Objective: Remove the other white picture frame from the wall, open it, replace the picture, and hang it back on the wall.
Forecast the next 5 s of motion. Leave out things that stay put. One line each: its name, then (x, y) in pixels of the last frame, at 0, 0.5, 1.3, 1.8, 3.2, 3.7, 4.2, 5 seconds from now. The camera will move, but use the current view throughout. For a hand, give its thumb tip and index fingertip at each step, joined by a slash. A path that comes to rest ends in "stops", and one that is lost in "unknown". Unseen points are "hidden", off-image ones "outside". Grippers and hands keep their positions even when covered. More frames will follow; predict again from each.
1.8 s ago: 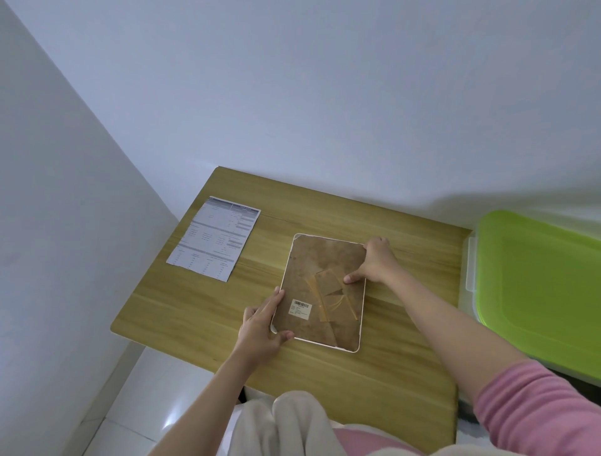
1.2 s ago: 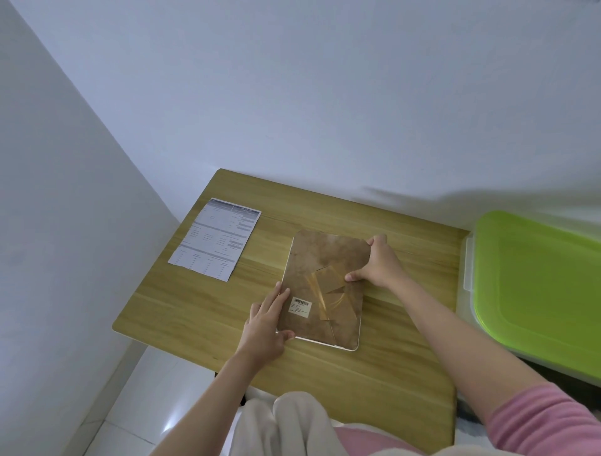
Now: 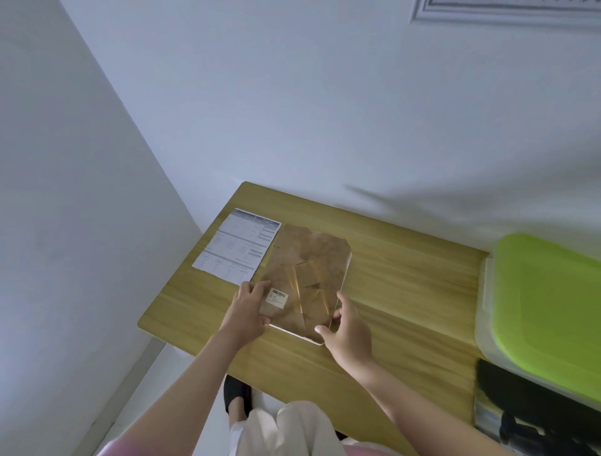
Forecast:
brown backing board: (304, 282) (323, 262) (396, 306) stops
sheet headed SPECIFICATION: hidden (315, 302) (315, 302) (315, 302) (282, 260) (276, 262) (311, 265) (505, 442)
left hand: (269, 319)/(269, 280) (290, 300)/(284, 261) (359, 336)/(356, 306) (345, 328)/(347, 306) (274, 310)/(273, 262) (274, 309)/(271, 261) (286, 296)/(292, 263) (455, 455)/(465, 421)
right hand: (316, 325)/(338, 291) (338, 314)/(360, 278) (401, 362)/(422, 333) (384, 359)/(397, 329) (311, 271)/(332, 251) (308, 300)/(322, 278) (340, 310)/(357, 290) outside

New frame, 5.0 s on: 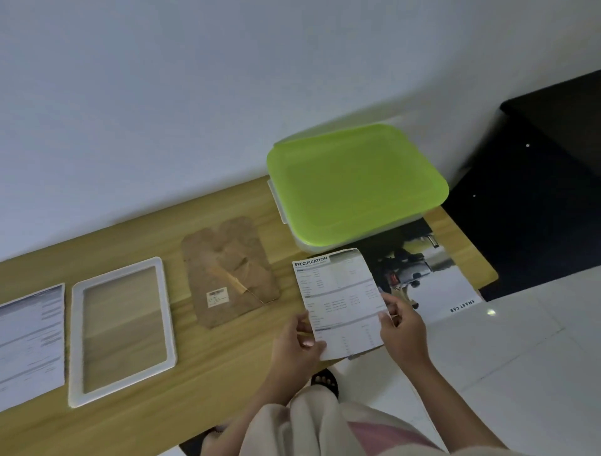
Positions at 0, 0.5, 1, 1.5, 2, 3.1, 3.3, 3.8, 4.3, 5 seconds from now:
sheet headed SPECIFICATION: (342, 304) (357, 291) (356, 291) (365, 284) stops
truck picture with printed tables on back: (23, 346) (23, 346) (23, 346) (23, 346) (23, 346) (57, 333) (104, 332) (135, 328) (137, 327) (119, 330)
left hand: (322, 343)/(315, 314) (344, 331)/(337, 306) (315, 330)/(311, 311) (124, 364)/(120, 353) outside (2, 372)/outside (48, 371)/(46, 348) (85, 367)/(79, 342) (82, 367)/(77, 344) (178, 320)/(172, 307)
right hand: (383, 315)/(378, 296) (393, 301)/(396, 283) (364, 296)/(368, 277) (176, 321)/(177, 304) (21, 361)/(30, 335) (73, 334)/(61, 301) (120, 333)/(115, 305) (140, 337)/(152, 303) (140, 334)/(151, 304) (249, 296)/(260, 273)

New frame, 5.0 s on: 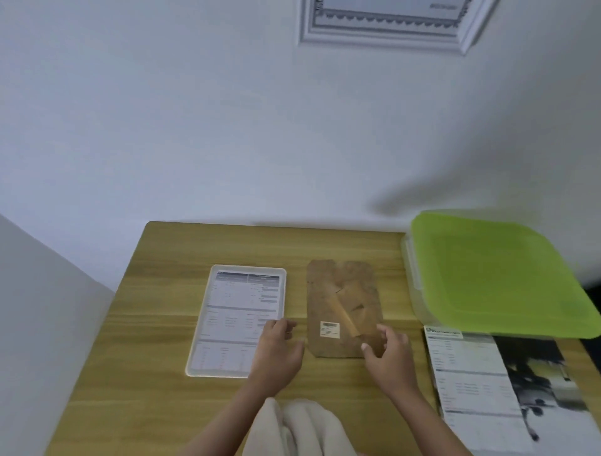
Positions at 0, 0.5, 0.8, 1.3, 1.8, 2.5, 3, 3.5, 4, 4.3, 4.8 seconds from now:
brown backing board: (345, 307) (345, 311) (344, 319) (267, 324) (240, 319) stops
left hand: (302, 339)/(297, 324) (330, 345)/(314, 326) (325, 350)/(306, 322) (238, 364)/(224, 336) (198, 351)/(198, 333) (195, 353)/(203, 326) (196, 351)/(204, 324) (200, 358)/(203, 322) (201, 362)/(207, 316) (201, 363)/(208, 317) (214, 327)/(215, 278)
right hand: (364, 344)/(376, 326) (368, 342)/(382, 316) (367, 353)/(380, 321) (288, 356)/(307, 320) (255, 351)/(275, 324) (260, 354)/(277, 328) (261, 353)/(276, 319) (261, 352)/(275, 320) (257, 356)/(273, 271) stops

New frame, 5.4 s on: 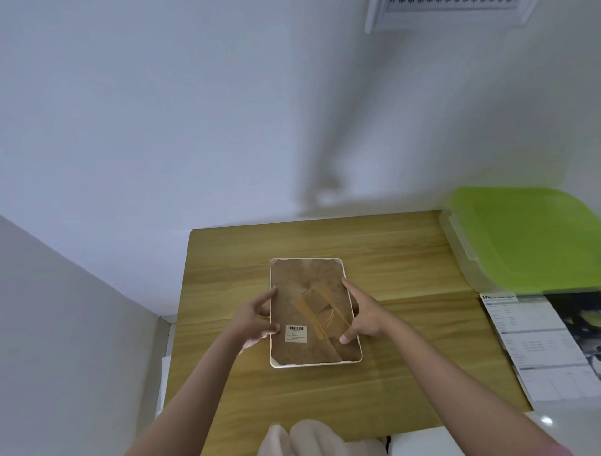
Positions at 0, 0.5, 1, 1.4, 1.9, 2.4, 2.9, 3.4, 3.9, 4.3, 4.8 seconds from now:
small white picture frame: (312, 312) (304, 286) (298, 258) (311, 253) (417, 154) outside outside outside outside outside outside
brown backing board: (312, 311) (313, 286) hidden hidden hidden hidden hidden hidden hidden hidden hidden
truck picture with printed tables on back: hidden hidden (298, 248) (313, 249) (419, 149) outside outside outside outside outside outside
left hand: (276, 333)/(276, 291) (301, 304)/(296, 265) (324, 296)/(321, 265) (274, 278)/(274, 255) (368, 201)/(369, 166) outside outside outside outside outside outside
right hand: (340, 346)/(343, 280) (318, 285)/(321, 255) (318, 251)/(339, 215) (360, 238)/(366, 212) (477, 172)/(488, 131) outside outside outside outside outside outside

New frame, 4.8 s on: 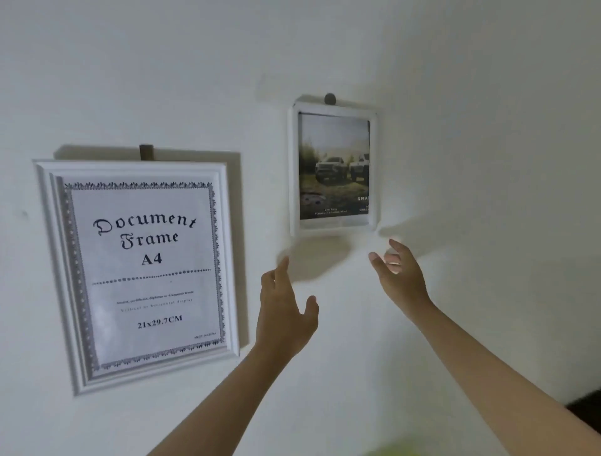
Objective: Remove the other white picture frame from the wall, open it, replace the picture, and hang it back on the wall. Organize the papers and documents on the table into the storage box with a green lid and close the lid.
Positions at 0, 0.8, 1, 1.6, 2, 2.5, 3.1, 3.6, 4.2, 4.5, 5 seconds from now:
green box lid: (394, 449) outside outside outside outside outside outside outside stops
left hand: (312, 296)/(287, 254) outside outside outside outside outside outside outside outside outside outside
right hand: (372, 253)/(388, 240) outside outside outside outside outside outside outside outside outside outside

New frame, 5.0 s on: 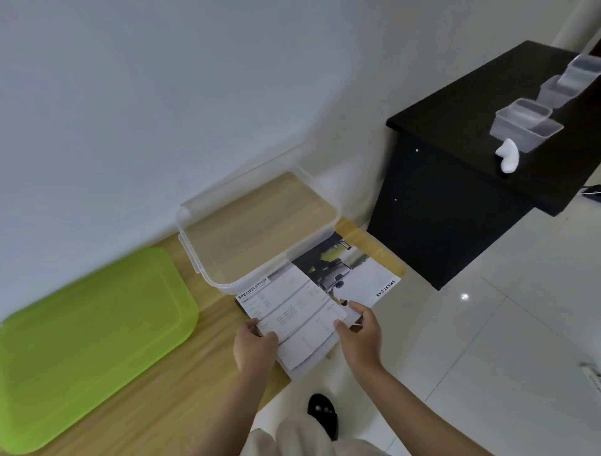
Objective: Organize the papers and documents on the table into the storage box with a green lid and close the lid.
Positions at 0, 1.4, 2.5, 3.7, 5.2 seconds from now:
sheet headed SPECIFICATION: (296, 314) (282, 237) (239, 239) stops
green box lid: (92, 346) (92, 346) (92, 346) (102, 338) (264, 215)
car brochure: (324, 293) (308, 236) (265, 229) (270, 224) (270, 224)
left hand: (271, 338)/(260, 322) (251, 258)/(243, 232) (224, 242)/(212, 231) (32, 397)/(6, 383) (219, 239)/(186, 225)
right hand: (337, 322)/(348, 304) (324, 249)/(362, 228) (265, 235)/(284, 222) (152, 309)/(177, 283) (309, 188)/(321, 170)

